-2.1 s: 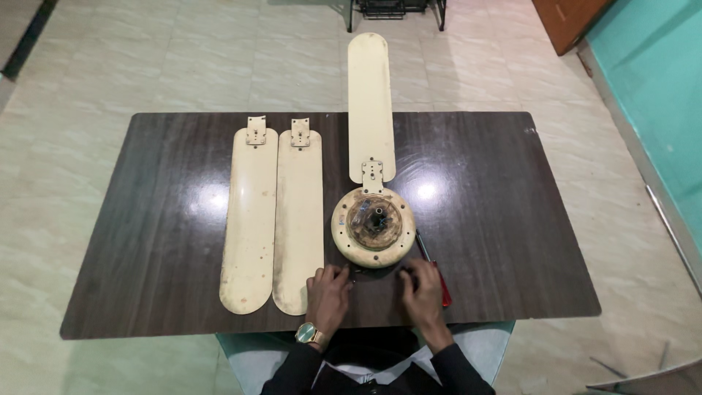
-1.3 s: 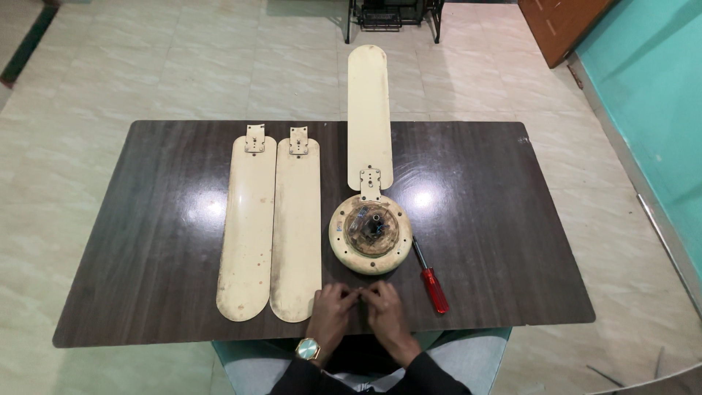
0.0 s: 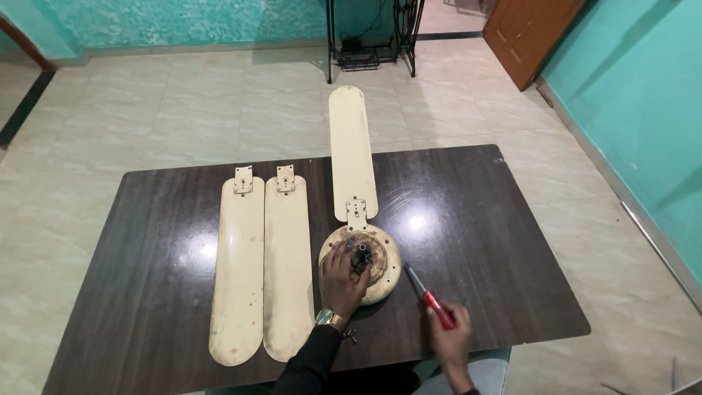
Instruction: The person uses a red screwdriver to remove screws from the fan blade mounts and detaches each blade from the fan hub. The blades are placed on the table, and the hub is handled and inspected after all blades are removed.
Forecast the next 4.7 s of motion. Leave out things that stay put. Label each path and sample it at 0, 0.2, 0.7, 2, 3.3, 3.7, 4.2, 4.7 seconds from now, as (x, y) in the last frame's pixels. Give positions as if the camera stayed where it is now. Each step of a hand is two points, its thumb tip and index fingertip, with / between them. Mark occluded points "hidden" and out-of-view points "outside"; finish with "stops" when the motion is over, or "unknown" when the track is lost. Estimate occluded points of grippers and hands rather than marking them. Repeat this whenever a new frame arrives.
red-handled screwdriver: (431, 300) (438, 275) (383, 199) (365, 203) stops
right hand: (431, 310)/(440, 303) (437, 284)/(448, 276) (381, 195)/(398, 172) (364, 200)/(373, 180) (354, 196)/(361, 185) (356, 197)/(357, 186) (351, 194)/(357, 183) (358, 193)/(359, 184)

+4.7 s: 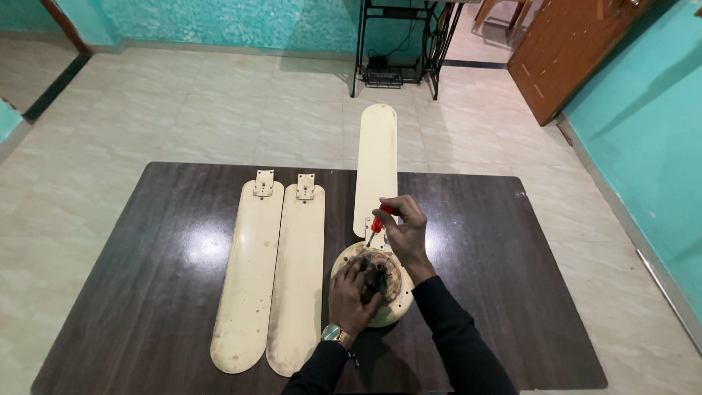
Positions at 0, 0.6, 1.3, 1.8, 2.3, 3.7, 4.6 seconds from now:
left hand: (381, 295)/(370, 268) (382, 294)/(372, 268) (381, 294)/(370, 272) (380, 294)/(370, 273) (377, 269)/(362, 249) (376, 234)/(367, 232) (373, 236)/(374, 229)
right hand: (376, 212)/(379, 203) (371, 218)/(379, 208) (367, 212)/(370, 196) (364, 216)/(369, 195) (382, 219)/(370, 204) (389, 229)/(387, 230) (387, 230)/(385, 230)

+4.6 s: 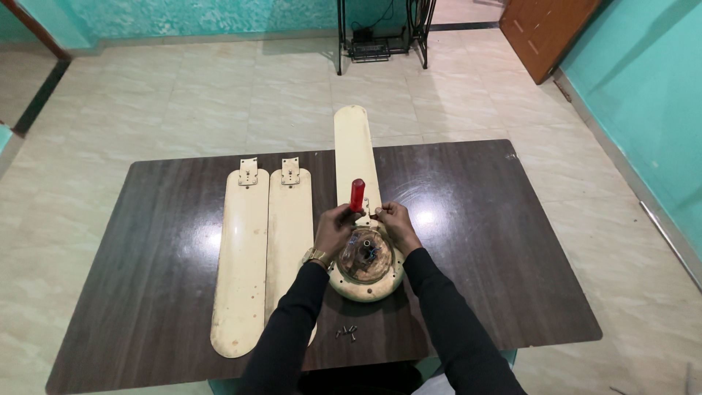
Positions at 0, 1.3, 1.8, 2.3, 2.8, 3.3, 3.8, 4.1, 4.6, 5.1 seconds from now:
red-handled screwdriver: (356, 203) (351, 203) (349, 202) (355, 198) (347, 206) (346, 198) (338, 200) (326, 213) (344, 224) (331, 246)
left hand: (359, 217)/(361, 209) (360, 214)/(359, 209) (360, 213)/(362, 208) (359, 213)/(361, 207) (362, 212)/(361, 202) (362, 210)/(351, 206) (358, 204)/(348, 207) (349, 219)/(342, 222) (353, 235)/(347, 229) (343, 250)/(332, 260)

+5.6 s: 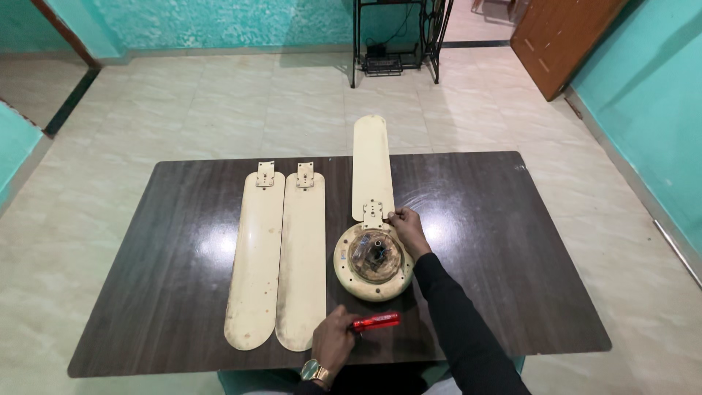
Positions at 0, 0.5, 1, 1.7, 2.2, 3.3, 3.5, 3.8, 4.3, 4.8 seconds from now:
red-handled screwdriver: (364, 324) (405, 326) (416, 327) stops
cream fan blade: (372, 170) (372, 171) (372, 171) (379, 175) (373, 173) (354, 264) (351, 265) (355, 262) (356, 261) (367, 309)
left hand: (349, 329)/(361, 319) (393, 336)/(394, 323) (400, 337)/(412, 311) (348, 268)/(349, 263) (334, 235)/(342, 225) (301, 277)/(302, 262) (300, 282)/(301, 267) (301, 279)/(302, 264) (249, 288)/(273, 258) (280, 290)/(285, 290)
right hand: (389, 212)/(387, 215) (390, 212)/(387, 215) (390, 211)/(388, 215) (402, 210)/(406, 202) (395, 249)/(404, 230) (466, 273)/(470, 249) (456, 274)/(464, 245) (461, 270)/(458, 251) (467, 274)/(464, 259) (477, 284)/(453, 268)

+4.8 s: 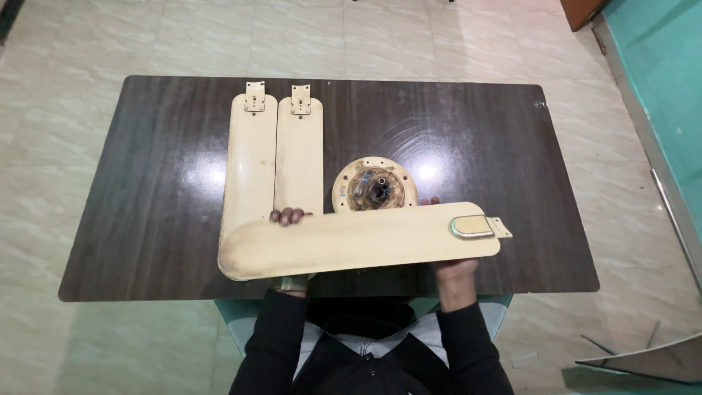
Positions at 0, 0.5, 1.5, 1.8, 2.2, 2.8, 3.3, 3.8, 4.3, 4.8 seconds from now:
cream fan blade: (362, 240) (372, 237) (365, 228) (372, 225) (364, 226) (348, 206) (344, 189) (382, 196) (302, 130) (211, 169)
left hand: (271, 218)/(276, 217) (250, 237)/(285, 203) (225, 233)/(259, 196) (219, 235)/(259, 193) (226, 232)/(258, 194) (225, 215)/(246, 206) (235, 213)/(242, 203) (277, 241)/(272, 218) (278, 264)/(279, 243) (212, 257)/(209, 240)
right hand: (477, 220)/(454, 203) (496, 220)/(464, 183) (512, 230)/(478, 191) (511, 230)/(478, 192) (515, 231)/(481, 191) (499, 212)/(478, 198) (474, 208)/(465, 197) (475, 194)/(473, 177) (301, 222)/(302, 195) (230, 239)/(234, 205)

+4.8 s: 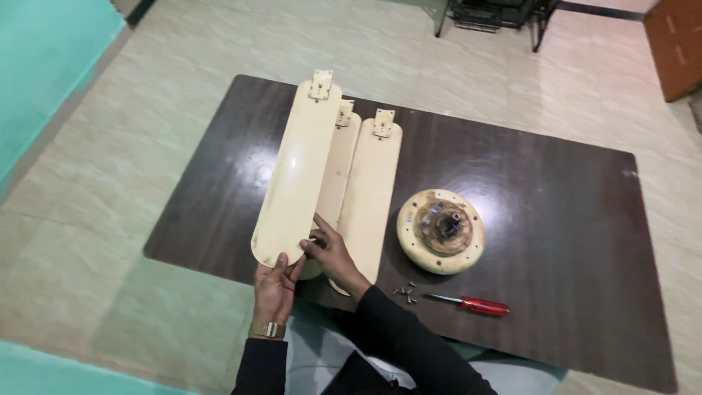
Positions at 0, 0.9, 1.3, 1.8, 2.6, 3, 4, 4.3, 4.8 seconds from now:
cream fan blade: (296, 173) (278, 182) stops
round fan motor hub: (441, 230) (441, 230) (441, 230) (441, 230) (447, 229) (445, 233) (472, 279) (477, 278) (482, 278)
left hand: (282, 254)/(282, 238) (271, 250)/(245, 250) (274, 247)/(234, 240) (404, 230)/(390, 206) (409, 210)/(402, 202) (406, 211)/(405, 207) (404, 222)/(417, 202) (406, 220)/(421, 214) (424, 252)/(425, 237)
right hand: (303, 242)/(311, 211) (311, 257)/(312, 235) (383, 260)/(387, 239) (491, 241)/(501, 227) (471, 224)/(472, 218) (473, 221)/(465, 221) (509, 255)/(494, 228) (513, 257)/(505, 227) (529, 259)/(498, 235)

